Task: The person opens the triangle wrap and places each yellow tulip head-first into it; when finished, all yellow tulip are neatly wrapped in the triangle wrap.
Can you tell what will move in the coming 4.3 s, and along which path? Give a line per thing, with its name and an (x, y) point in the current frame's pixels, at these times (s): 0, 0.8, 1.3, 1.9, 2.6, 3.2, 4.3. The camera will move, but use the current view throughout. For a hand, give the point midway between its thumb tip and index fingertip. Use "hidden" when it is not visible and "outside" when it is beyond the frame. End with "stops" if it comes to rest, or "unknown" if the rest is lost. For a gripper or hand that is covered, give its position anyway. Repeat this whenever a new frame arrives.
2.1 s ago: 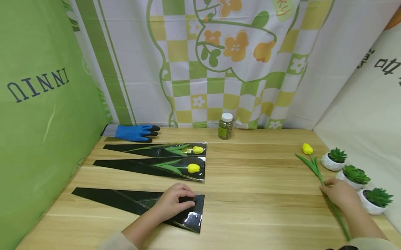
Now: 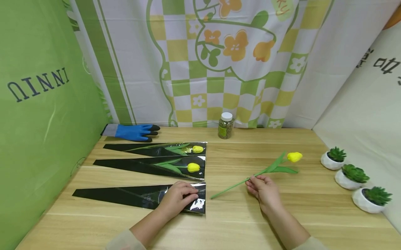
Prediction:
yellow artificial tulip: (261, 174) (240, 180) (235, 182) (228, 183) (231, 183) (232, 182) (214, 193)
right hand: (254, 176) (232, 182) (229, 184) (230, 186) (243, 173) (247, 179) (232, 194)

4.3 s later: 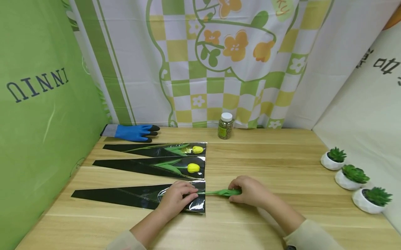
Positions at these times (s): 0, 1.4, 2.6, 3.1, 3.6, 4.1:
yellow artificial tulip: (214, 193) (199, 195) (192, 195) (175, 195) (162, 195) (157, 194)
right hand: (232, 194) (230, 190) (229, 194) (213, 194) (205, 195) (201, 194)

